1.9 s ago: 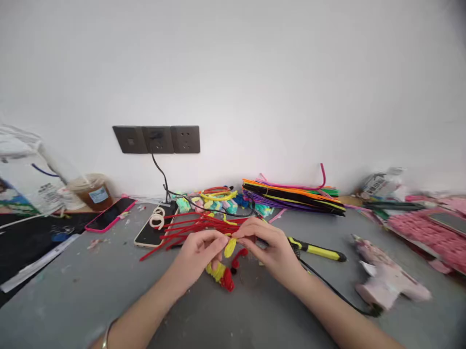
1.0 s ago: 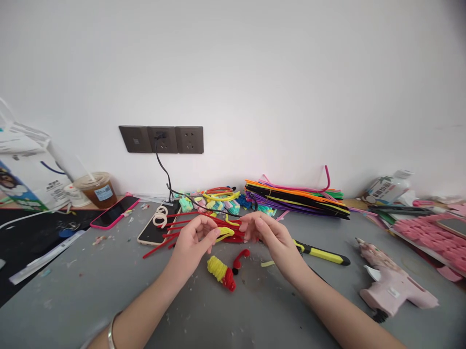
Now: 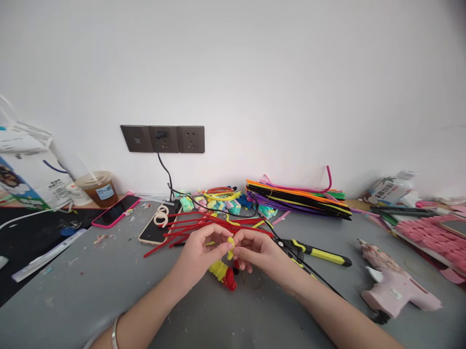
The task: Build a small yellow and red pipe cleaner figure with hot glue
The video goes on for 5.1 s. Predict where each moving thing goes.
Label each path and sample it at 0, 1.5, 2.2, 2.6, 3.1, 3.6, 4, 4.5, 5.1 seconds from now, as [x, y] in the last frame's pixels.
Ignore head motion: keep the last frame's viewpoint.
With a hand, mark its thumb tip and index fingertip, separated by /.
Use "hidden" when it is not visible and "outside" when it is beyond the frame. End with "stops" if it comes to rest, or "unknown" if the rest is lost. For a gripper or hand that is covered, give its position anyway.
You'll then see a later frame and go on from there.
small folded yellow pipe cleaner: [230, 247] [230, 241] [231, 241] [232, 243] [233, 246] [231, 245] [232, 235] [235, 235] [234, 241]
left hand: [233, 242]/[231, 240] [236, 238]/[228, 244] [237, 239]/[229, 241] [234, 241]/[233, 240] [232, 245]/[231, 246] [236, 243]/[227, 245] [229, 229]/[228, 236] [231, 233]/[231, 238] [232, 244]/[231, 249]
right hand: [229, 248]/[232, 251] [233, 244]/[236, 244] [232, 242]/[236, 249] [234, 241]/[240, 248] [234, 240]/[240, 248] [233, 241]/[232, 248] [235, 239]/[233, 233] [238, 233]/[238, 236] [234, 237]/[241, 245]

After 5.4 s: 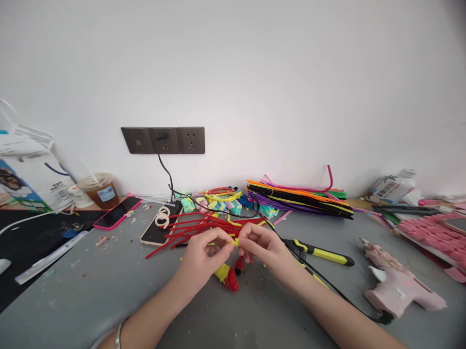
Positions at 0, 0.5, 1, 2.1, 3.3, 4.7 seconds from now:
right hand: [237, 237]/[242, 246] [236, 240]/[238, 245] [234, 243]/[237, 250] [240, 243]/[236, 243] [245, 239]/[241, 246] [246, 244]/[244, 251]

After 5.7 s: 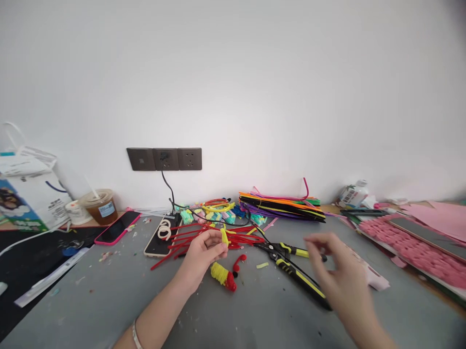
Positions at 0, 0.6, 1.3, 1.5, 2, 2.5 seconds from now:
pink hot glue gun: [370, 272] [319, 249] [270, 226] [277, 233] [280, 252] [282, 252]
left hand: [230, 243]/[223, 238] [231, 243]/[225, 241] [222, 233]/[217, 234] [220, 233]/[216, 234] [226, 237]/[219, 242] [229, 238]/[220, 244]

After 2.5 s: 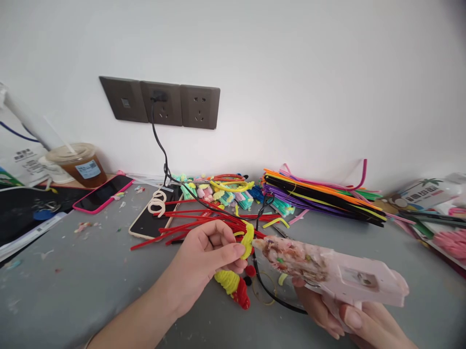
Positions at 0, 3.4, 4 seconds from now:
pink hot glue gun: [336, 275] hidden [451, 316]
left hand: [250, 244]/[231, 245] [257, 256]/[241, 246] [252, 245]/[244, 244]

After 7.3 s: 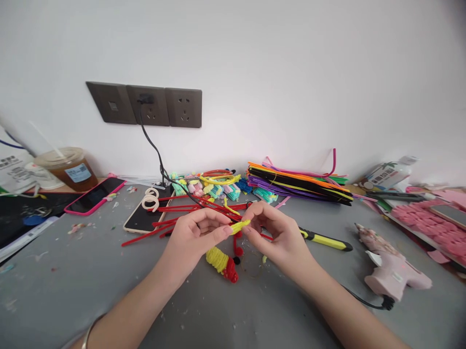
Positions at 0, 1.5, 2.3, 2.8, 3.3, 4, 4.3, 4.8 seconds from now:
left hand: [238, 227]/[231, 225] [233, 226]/[229, 225] [231, 223]/[228, 223] [233, 222]/[228, 222] [234, 224]/[229, 223] [232, 222]/[227, 223] [228, 220]/[226, 218] [226, 216]/[229, 220]

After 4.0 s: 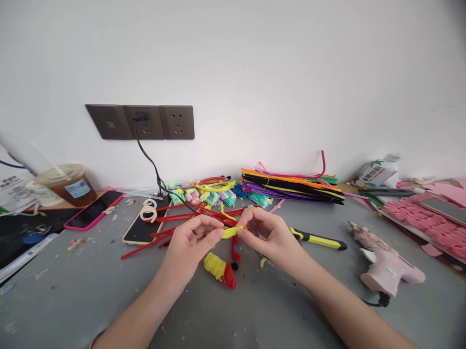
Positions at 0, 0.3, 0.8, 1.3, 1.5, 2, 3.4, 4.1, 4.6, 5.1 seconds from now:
small folded yellow pipe cleaner: [232, 232] [230, 229] [229, 227] [230, 229] [227, 227] [216, 245] stops
long yellow pipe cleaner: hidden hidden hidden hidden hidden hidden [201, 210] [229, 227] [235, 219] [250, 214]
left hand: [227, 228]/[223, 229] [223, 227]/[222, 225] [221, 223]/[224, 227] [224, 227]/[225, 232] [219, 222]/[217, 230] [219, 231]/[213, 244] [194, 214]/[197, 214] [217, 230]/[226, 230] [215, 225]/[219, 220] [213, 228]/[218, 232]
right hand: [236, 227]/[241, 233] [236, 225]/[241, 233] [236, 224]/[242, 233] [235, 225]/[239, 233] [235, 227]/[234, 229] [247, 207]/[244, 213] [239, 224]/[228, 226] [240, 227]/[240, 227] [247, 210]/[250, 218] [248, 208]/[244, 216]

